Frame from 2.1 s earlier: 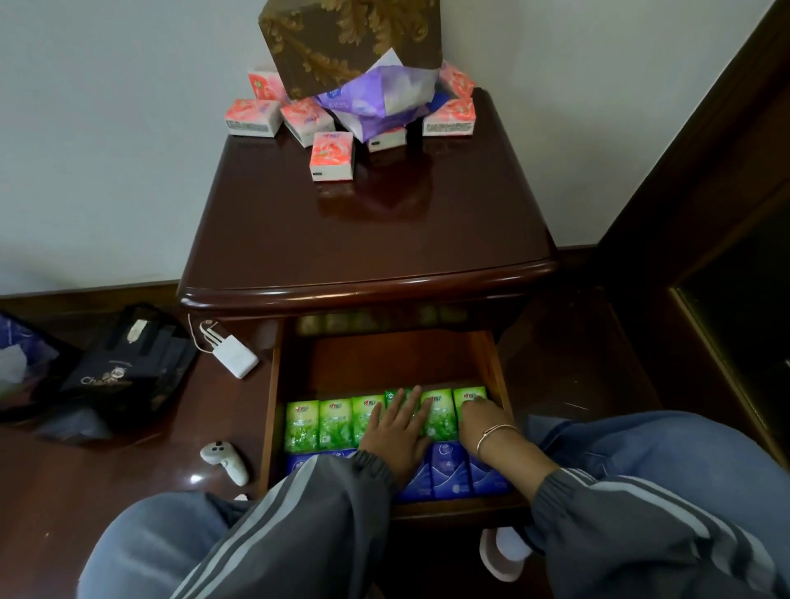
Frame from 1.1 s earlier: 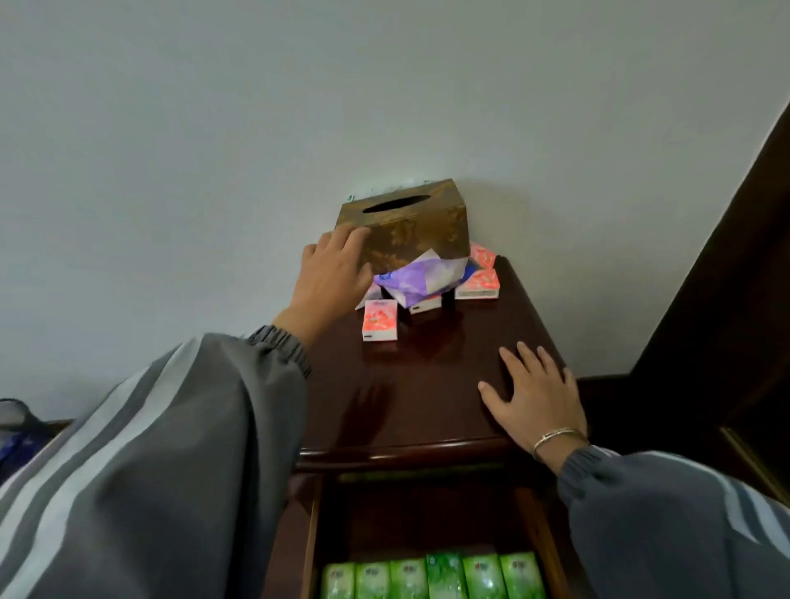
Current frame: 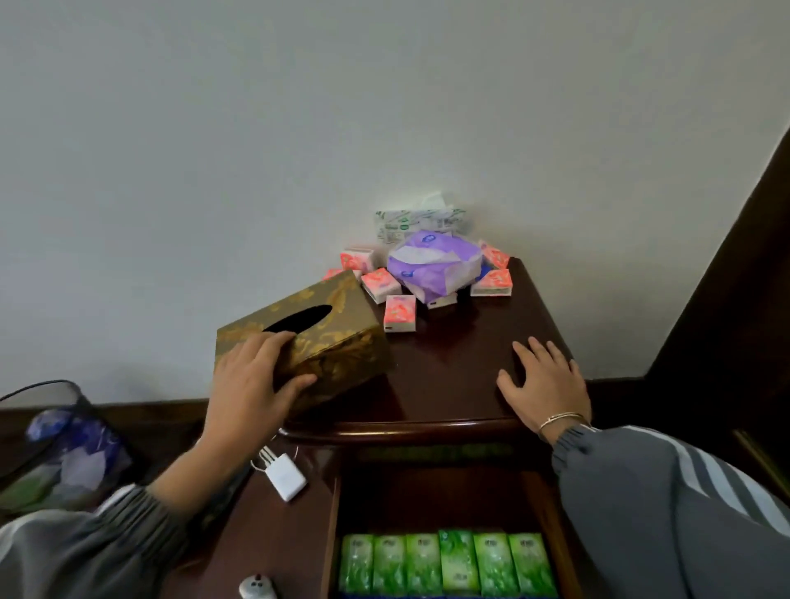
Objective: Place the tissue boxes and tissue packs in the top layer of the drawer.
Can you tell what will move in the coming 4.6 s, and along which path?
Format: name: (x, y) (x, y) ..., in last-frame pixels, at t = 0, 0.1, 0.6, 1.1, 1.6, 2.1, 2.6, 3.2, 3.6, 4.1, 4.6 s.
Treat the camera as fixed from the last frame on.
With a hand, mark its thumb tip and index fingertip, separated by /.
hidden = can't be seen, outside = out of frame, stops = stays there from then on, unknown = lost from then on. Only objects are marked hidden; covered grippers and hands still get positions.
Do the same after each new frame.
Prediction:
brown and gold tissue box: (305, 342) (298, 375) (314, 375) (319, 373) (311, 375) (299, 427) (326, 586) (333, 567) (329, 559) stops
purple soft tissue pack: (434, 257) (434, 257) (434, 257) (435, 255) (520, 390) (522, 596) (497, 552) (493, 530) (498, 534) (498, 531) (490, 507)
left hand: (311, 379)/(291, 337) (308, 413)/(287, 373) (322, 406)/(300, 366) (324, 406)/(302, 367) (323, 404)/(299, 368) (312, 489)/(286, 440) outside/(317, 594) outside/(323, 577) outside/(320, 559) stops
right hand: (502, 371)/(517, 342) (502, 372)/(517, 343) (491, 341)/(503, 317) (453, 275)/(453, 265) (554, 415)/(561, 401) (543, 591)/(554, 594) (514, 551)/(519, 556) (473, 580)/(482, 570) (534, 546)/(547, 555) (533, 558)/(556, 548) (529, 525)/(526, 519)

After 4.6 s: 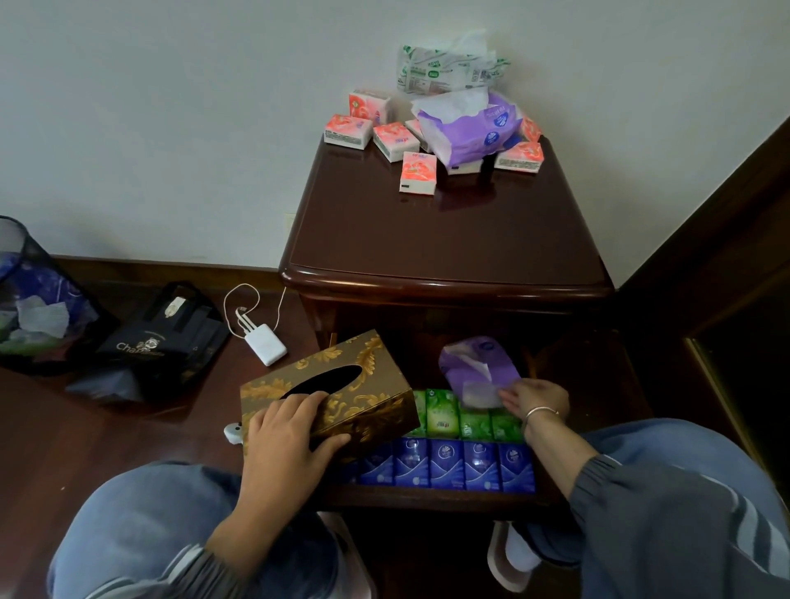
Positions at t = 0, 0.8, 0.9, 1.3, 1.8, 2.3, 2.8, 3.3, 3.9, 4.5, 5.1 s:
brown and gold tissue box: (330, 395) (338, 389) (339, 391) (366, 403) (425, 400) (415, 378) (404, 372) (398, 362) (399, 360) (398, 357) (397, 352)
left hand: (347, 432)/(328, 392) (354, 427)/(335, 388) (356, 428)/(337, 387) (372, 451)/(363, 403) (323, 425)/(290, 404) (347, 403)/(342, 367) (343, 403)/(338, 358) (348, 388)/(334, 343) (335, 390)/(333, 346) (334, 392)/(337, 344) (343, 397)/(339, 368)
right hand: (513, 387)/(510, 382) (514, 382)/(519, 386) (510, 370)/(519, 368) (437, 406)/(429, 407) (477, 401)/(483, 410) (466, 368)/(476, 379) (459, 361)/(456, 358) (441, 369)/(436, 359) (452, 370)/(446, 355) (453, 387)/(457, 353) (453, 399)/(453, 374)

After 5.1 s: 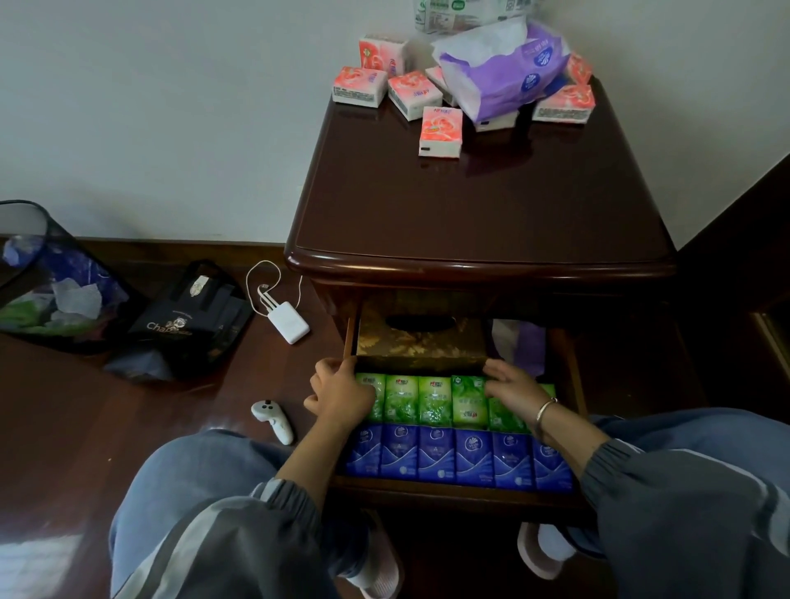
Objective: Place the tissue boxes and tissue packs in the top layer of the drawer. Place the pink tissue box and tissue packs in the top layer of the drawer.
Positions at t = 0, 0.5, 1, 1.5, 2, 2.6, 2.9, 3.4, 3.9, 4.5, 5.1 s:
white and green tissue pack: (473, 12) (473, 12) (473, 12) (473, 12) (473, 12) (473, 12) (473, 12) (473, 12) (473, 12) (473, 12) (370, 85)
wooden top drawer: hidden hidden (476, 286) (473, 287) (470, 294) (470, 345) (472, 363) (471, 386) (469, 374) stops
left hand: (363, 387)/(358, 355) (385, 384)/(374, 349) (386, 393)/(373, 355) (339, 319)/(318, 272) (326, 329)/(314, 287) (430, 439)/(411, 364) (423, 458)/(415, 434) (402, 461)/(395, 448) (423, 172)/(404, 133) (433, 13)/outside (360, 106)/(361, 108)
right hand: (482, 388)/(482, 360) (471, 396)/(481, 352) (474, 410)/(480, 359) (669, 297)/(646, 286) (710, 289)/(642, 292) (558, 440)/(557, 382) (560, 469)/(558, 453) (577, 450)/(557, 435) (543, 192)/(574, 158) (541, 201)/(570, 163) (541, 200)/(569, 169)

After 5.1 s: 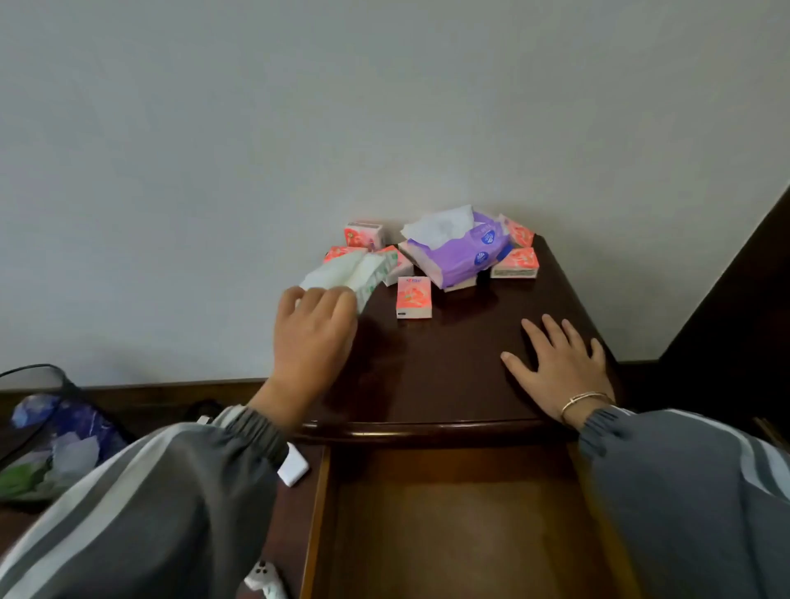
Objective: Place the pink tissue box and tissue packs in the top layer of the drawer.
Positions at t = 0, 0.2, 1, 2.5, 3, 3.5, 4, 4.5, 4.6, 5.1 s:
purple tissue pack with protruding tissue: (456, 247) (456, 247) (460, 242) (539, 541) (544, 536) (543, 534) (565, 554) stops
white and green tissue pack: (349, 279) (361, 337) (357, 336) (432, 543) (459, 543) (457, 554) (462, 530) stops
pink pocket tissue pack: (342, 253) (342, 253) (342, 253) (342, 253) (342, 253) (342, 253) (342, 253) (342, 253) (346, 255) (366, 265)
pink pocket tissue pack: (364, 235) (364, 235) (364, 235) (364, 235) (364, 235) (364, 235) (364, 235) (364, 235) (364, 235) (374, 254)
left hand: (340, 304)/(341, 304) (373, 391)/(367, 339) (359, 382)/(359, 341) outside/(454, 559) (469, 593)/(448, 538) (448, 577)/(437, 514) (371, 389)/(361, 348) (372, 268)/(357, 236) (381, 253)/(366, 226) (389, 256)/(368, 253)
right hand: (506, 352)/(526, 320) (507, 353)/(529, 325) (466, 264)/(466, 259) outside/(582, 557) (609, 581)/(644, 537) (600, 567)/(639, 511) (510, 345)/(534, 302) (485, 322)/(504, 297) stops

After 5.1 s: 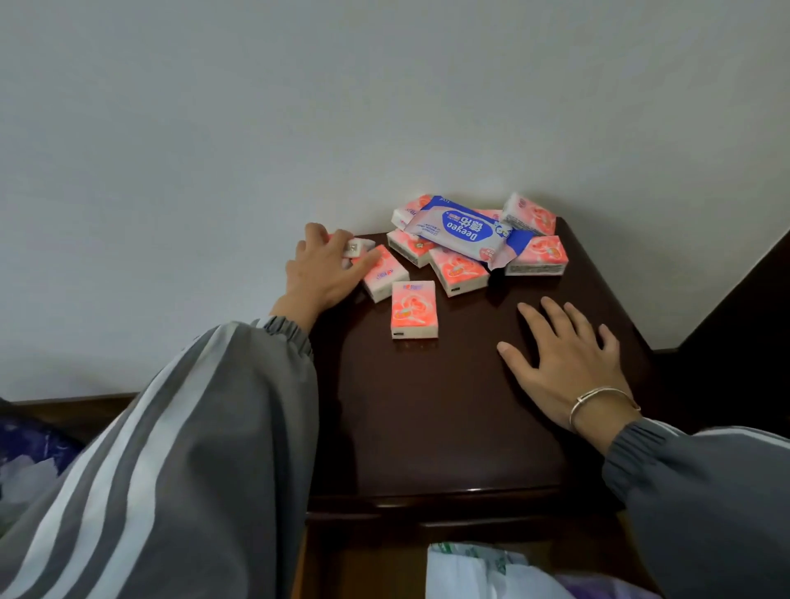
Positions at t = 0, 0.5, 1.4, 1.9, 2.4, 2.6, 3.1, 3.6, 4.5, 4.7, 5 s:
pink pocket tissue pack: (415, 309) (474, 371) (505, 525) outside outside outside outside outside stops
pink pocket tissue pack: (383, 273) (404, 362) (437, 511) outside outside outside hidden hidden hidden hidden hidden
pink pocket tissue pack: (348, 263) hidden hidden outside outside outside outside outside outside outside outside
pink pocket tissue pack: (357, 248) (340, 304) (278, 508) outside outside outside outside outside outside stops
left hand: (376, 252)/(350, 247) (390, 344)/(346, 324) (294, 511)/(270, 482) outside outside outside outside outside outside outside outside
right hand: (504, 341)/(523, 303) (509, 329)/(510, 303) (441, 533)/(476, 470) outside outside outside outside outside outside outside outside

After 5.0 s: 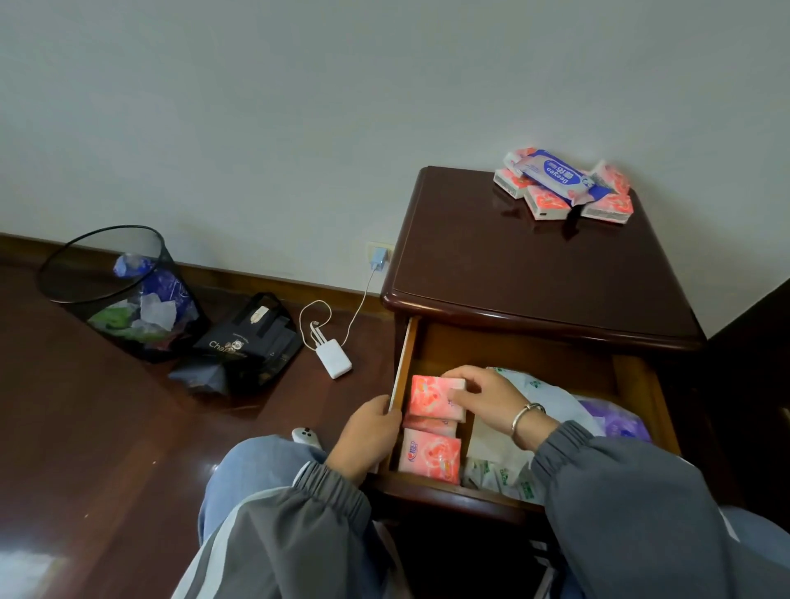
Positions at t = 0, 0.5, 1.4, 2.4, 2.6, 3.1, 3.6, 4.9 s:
blue and pink wet wipes pack: (560, 175) (560, 175) (560, 175) (565, 172) (569, 171) (497, 172) (490, 227) (490, 227)
pink pocket tissue pack: (437, 398) (431, 414) (432, 411) (432, 411) (432, 411) (432, 411) hidden hidden
pink pocket tissue pack: (547, 204) (547, 204) (547, 204) (547, 204) (547, 204) (547, 204) (547, 204) (583, 304)
pink pocket tissue pack: (607, 207) (607, 207) (607, 207) (607, 207) (607, 207) (607, 207) (601, 206) (606, 315)
pink pocket tissue pack: (610, 178) (610, 178) (610, 178) (610, 178) (610, 178) (610, 178) (608, 177) (623, 260)
pink pocket tissue pack: (511, 183) (511, 183) (511, 183) (511, 183) (511, 183) (511, 183) (522, 184) (494, 258)
pink pocket tissue pack: (520, 159) (520, 159) (520, 159) (520, 159) (520, 159) (520, 159) (520, 159) (545, 240)
pink pocket tissue pack: hidden hidden hidden (598, 163) (598, 163) (598, 163) (598, 163) (616, 254)
left hand: (399, 408)/(411, 412) (408, 407)/(414, 407) (403, 389)/(409, 396) (573, 209)/(580, 176) (573, 195)/(582, 179) (467, 160)/(488, 144) (564, 179)/(551, 147) (588, 260)/(571, 241)
right hand: (451, 390)/(438, 378) (440, 408)/(436, 403) (509, 361)/(489, 377) (616, 261)/(637, 245) (615, 262)/(635, 245) (614, 261)/(633, 248) (600, 190)/(621, 163) (607, 274)/(619, 254)

